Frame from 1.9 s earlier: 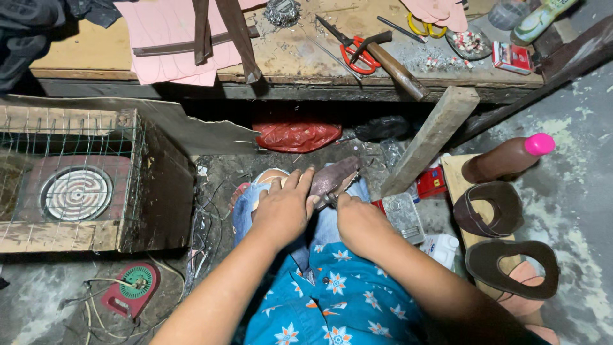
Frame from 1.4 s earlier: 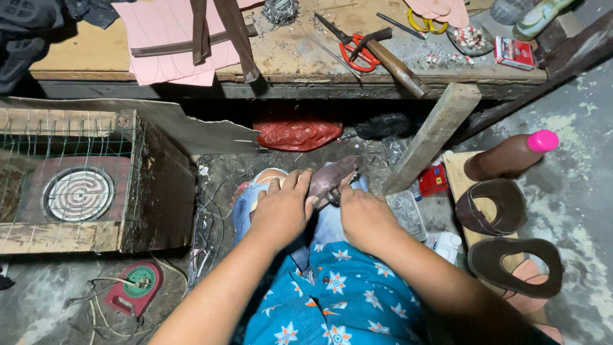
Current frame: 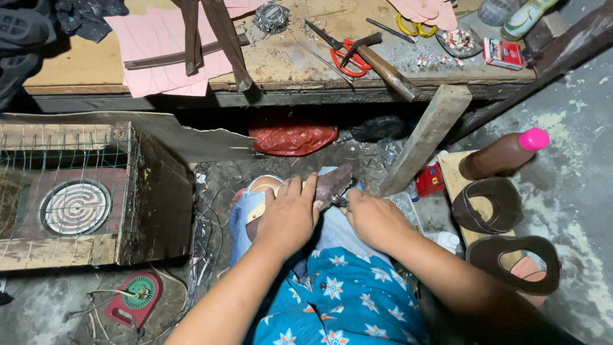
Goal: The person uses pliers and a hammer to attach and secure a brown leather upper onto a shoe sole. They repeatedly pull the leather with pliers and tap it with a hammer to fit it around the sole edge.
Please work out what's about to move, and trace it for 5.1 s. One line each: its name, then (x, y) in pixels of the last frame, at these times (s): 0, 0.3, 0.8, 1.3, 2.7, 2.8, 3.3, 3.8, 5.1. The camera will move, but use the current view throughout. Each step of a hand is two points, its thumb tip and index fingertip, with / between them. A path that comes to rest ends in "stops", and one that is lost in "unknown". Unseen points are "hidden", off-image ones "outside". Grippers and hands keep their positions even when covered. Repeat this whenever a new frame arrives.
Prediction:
brown leather shoe on a last: (324, 189) (323, 187) (325, 185) (325, 183) (309, 201) (310, 201) (308, 201) (308, 200) (309, 193)
metal pincer pliers: (342, 202) (342, 197) (342, 197) (337, 196) (368, 257) stops
wooden-handled hammer: (380, 66) (380, 66) (380, 66) (380, 66) (379, 65) (378, 66) (402, 159) (358, 202) (329, 212)
left hand: (320, 206)/(312, 175) (317, 203)/(312, 172) (320, 197)/(311, 172) (320, 193)/(311, 170) (310, 224)/(299, 189) (310, 221)/(304, 187) (308, 217)/(309, 191) (313, 215)/(310, 186) (283, 214)/(282, 187)
right hand: (348, 212)/(360, 205) (351, 211)/(354, 201) (350, 214)/(343, 191) (348, 210)/(347, 200) (381, 106)/(399, 77) (381, 98)/(398, 76) (388, 195)/(385, 188) (358, 227)/(366, 213) (335, 227)/(346, 219)

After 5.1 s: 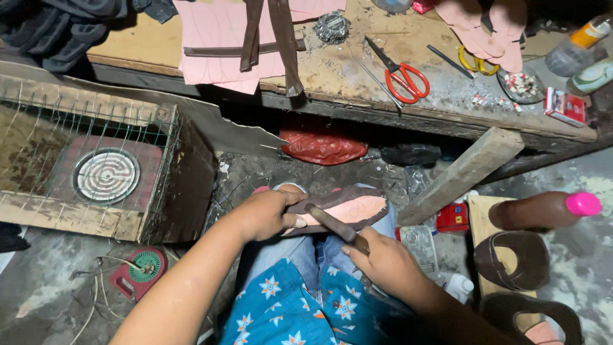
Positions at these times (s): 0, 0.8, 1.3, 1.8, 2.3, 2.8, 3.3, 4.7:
brown leather shoe on a last: (330, 210) (328, 223) (326, 221) (326, 216) (332, 223) (325, 210) (325, 216) (316, 212)
wooden-handled hammer: (351, 237) (427, 235) (394, 216) (451, 225) (421, 229) (382, 221) (380, 214) (361, 221)
left hand: (301, 226)/(304, 198) (300, 248)/(306, 205) (316, 249)/(321, 203) (309, 234)/(313, 210) (316, 250)/(337, 203) (305, 227)/(332, 189) (308, 231)/(334, 194) (298, 240)/(305, 179)
right hand: (351, 250)/(363, 244) (407, 247)/(409, 234) (395, 242)/(396, 212) (432, 247)/(440, 226) (405, 245)/(412, 229) (382, 249)/(384, 224) (381, 247)/(379, 211) (367, 251)/(362, 219)

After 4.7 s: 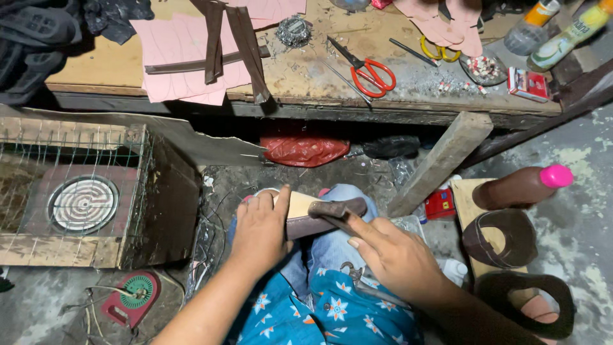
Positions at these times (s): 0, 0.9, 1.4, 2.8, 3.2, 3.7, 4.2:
brown leather shoe on a last: (301, 215) (302, 215) (304, 218) (307, 215) (305, 215) (326, 203) (266, 198)
wooden-handled hammer: (340, 218) (382, 202) (377, 206) (404, 209) (405, 209) (405, 149) (394, 85)
left hand: (287, 244)/(286, 183) (282, 243)/(287, 184) (275, 225)/(292, 184) (280, 242)/(295, 185) (285, 244)/(289, 185) (323, 219)/(318, 186) (270, 189)/(261, 155)
right hand: (353, 247)/(346, 216) (386, 230)/(387, 197) (385, 229)/(381, 195) (405, 238)/(409, 208) (401, 231)/(408, 204) (405, 171)/(415, 144) (400, 105)/(407, 82)

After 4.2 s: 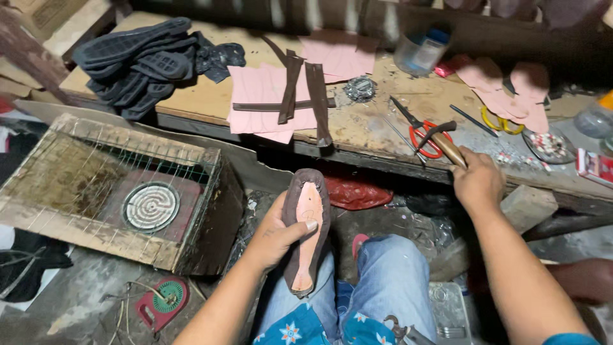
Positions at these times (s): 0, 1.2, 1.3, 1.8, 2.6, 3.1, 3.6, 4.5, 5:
brown leather shoe on a last: (306, 233) (277, 207) (276, 207) (278, 240) (294, 288) (276, 228) (285, 238) (280, 235) (277, 234)
metal pincer pliers: (407, 334) (407, 334) (407, 334) hidden hidden (419, 331) (312, 304) (298, 293) (286, 294)
wooden-handled hammer: (448, 147) (460, 155) stops
left hand: (313, 226)/(309, 191) (269, 189)/(260, 172) (270, 191)/(263, 175) (240, 239)/(245, 226) (280, 209)/(293, 218) (249, 172)/(262, 174) (271, 192)/(285, 199) (270, 202)/(284, 207) (268, 207)/(281, 211)
right hand: (452, 166)/(461, 145) outside outside (331, 246)/(335, 229) (302, 249)/(301, 210) (418, 332)/(420, 319) (314, 324)/(288, 298) (292, 284)/(264, 277) (290, 288)/(260, 274)

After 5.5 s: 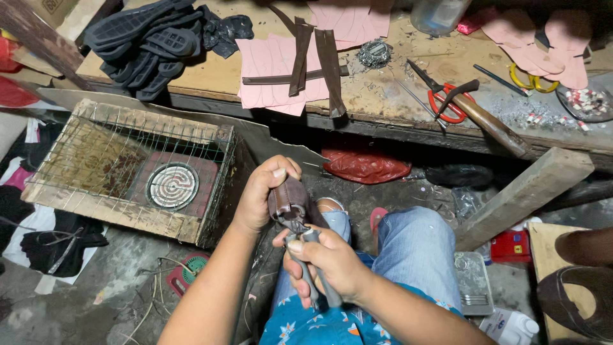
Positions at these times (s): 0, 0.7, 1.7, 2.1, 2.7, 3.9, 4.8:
brown leather shoe on a last: (289, 204) (295, 211) (331, 233) (332, 232) (317, 266) (320, 261) (322, 283)
metal pincer pliers: (308, 261) (365, 178) (365, 263) (372, 246) (384, 265) (425, 264) (452, 282)
left hand: (278, 172)/(292, 179) (259, 166)/(277, 161) (321, 195)/(329, 209) (319, 194)/(322, 211) (293, 207)/(321, 212) (333, 285)/(319, 231) (342, 315)/(327, 256)
right hand: (295, 243)/(279, 242) (354, 163)/(349, 165) (363, 293)/(339, 269) (352, 251)/(355, 246) (360, 292)/(364, 266) (410, 273)/(416, 245) (352, 308)/(341, 280)

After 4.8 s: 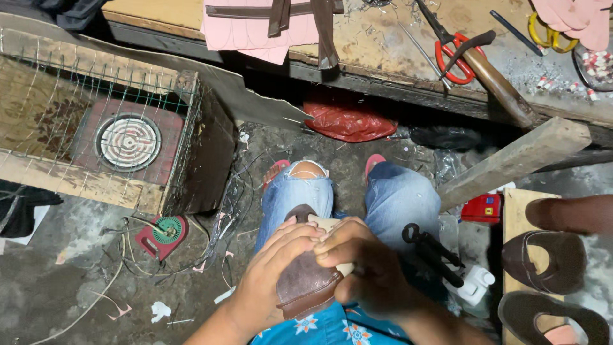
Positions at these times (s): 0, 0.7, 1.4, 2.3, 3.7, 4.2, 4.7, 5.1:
brown leather shoe on a last: (308, 268) (304, 256) (323, 261) (305, 261) (294, 248) (299, 229) (272, 236) (284, 189)
metal pincer pliers: (433, 253) (433, 253) (433, 253) (433, 253) (433, 253) (433, 253) (423, 242) (434, 240)
left hand: (327, 297)/(315, 241) (324, 265)/(297, 230) (346, 266)/(323, 224) (321, 262)/(287, 235) (262, 218)/(297, 194) (233, 184)/(259, 187) (229, 159)/(262, 176) (247, 130)/(271, 140)
right hand: (341, 298)/(328, 264) (361, 223)/(325, 218) (325, 224)/(338, 235) (340, 255)/(321, 222) (319, 236)/(311, 206) (330, 208)/(318, 200) (405, 250)/(420, 220) (423, 247)/(438, 225)

